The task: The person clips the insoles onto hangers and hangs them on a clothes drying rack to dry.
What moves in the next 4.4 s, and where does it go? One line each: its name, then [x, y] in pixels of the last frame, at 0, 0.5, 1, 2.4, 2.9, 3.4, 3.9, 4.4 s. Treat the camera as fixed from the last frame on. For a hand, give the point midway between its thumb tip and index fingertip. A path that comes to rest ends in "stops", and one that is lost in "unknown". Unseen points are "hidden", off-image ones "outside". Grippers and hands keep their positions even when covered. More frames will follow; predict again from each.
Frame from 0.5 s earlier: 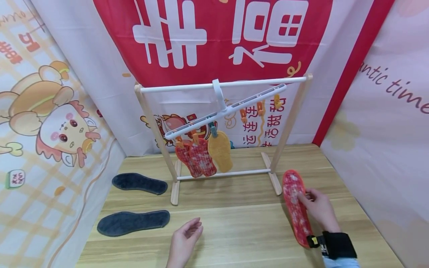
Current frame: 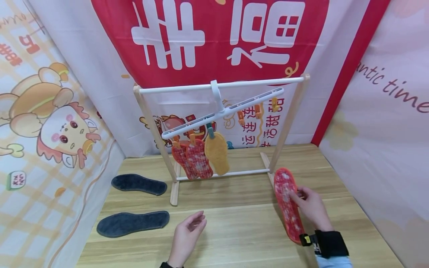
red patterned insole: [289, 205] [284, 203] [278, 196] [264, 178] [256, 171] [247, 169] [241, 169] [240, 167]
left hand: [202, 215] [207, 195] [219, 166] [237, 114] [238, 119] [234, 125] stops
right hand: [287, 190] [282, 188] [276, 182] [264, 169] [255, 163] [246, 162] [242, 162] [240, 161]

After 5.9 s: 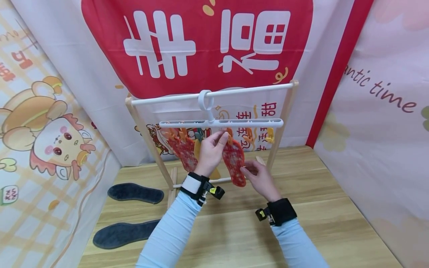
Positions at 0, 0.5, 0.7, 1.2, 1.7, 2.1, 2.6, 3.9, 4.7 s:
dark gray insole: [127, 233] [127, 233] [127, 233] [127, 233] [127, 233] [127, 233] [130, 231] [133, 232] [157, 208]
left hand: [224, 131] [224, 132] [222, 133] [207, 146] [169, 185] [131, 212] [97, 234] [106, 230] [139, 198]
right hand: [238, 165] [248, 170] [252, 172] [262, 178] [270, 185] [273, 190] [275, 196] [273, 202] [268, 196]

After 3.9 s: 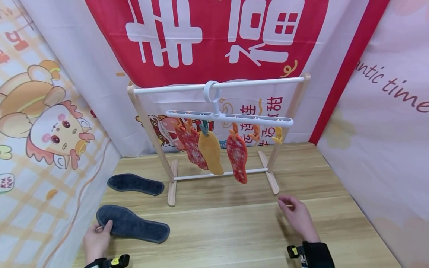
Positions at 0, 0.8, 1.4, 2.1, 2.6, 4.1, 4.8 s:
dark gray insole: [133, 225] [159, 202] [190, 193] [223, 188] [242, 183] [256, 169] [256, 166]
left hand: [105, 221] [139, 190] [173, 178] [211, 168] [232, 161] [246, 147] [247, 144]
right hand: [275, 199] [271, 193] [264, 174] [252, 135] [247, 124] [250, 120] [249, 120]

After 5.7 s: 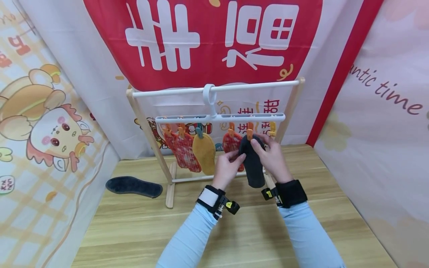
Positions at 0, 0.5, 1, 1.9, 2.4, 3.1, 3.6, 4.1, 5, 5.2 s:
dark gray insole: [134, 186] [134, 186] [134, 186] [134, 186] [135, 186] [136, 190] [137, 186] [144, 182] [173, 187] [193, 188]
left hand: [240, 152] [232, 159] [202, 173] [117, 193] [111, 183] [120, 182] [127, 175] [133, 175] [163, 183] [183, 185]
right hand: [250, 136] [263, 154] [279, 169] [292, 190] [289, 196] [290, 197] [290, 193] [290, 178] [272, 141] [269, 138]

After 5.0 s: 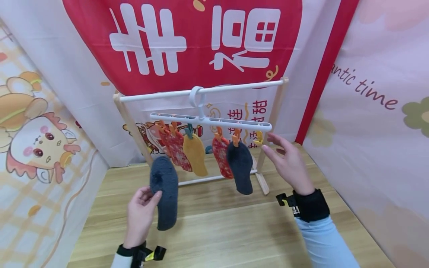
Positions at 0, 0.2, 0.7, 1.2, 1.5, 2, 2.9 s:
dark gray insole: [165, 192] [185, 192] [226, 193] [245, 186] [250, 183] [252, 182] [256, 178]
left hand: [155, 189] [175, 190] [216, 188] [234, 181] [239, 179] [241, 177] [246, 173]
right hand: [262, 141] [258, 138] [253, 136] [250, 133] stops

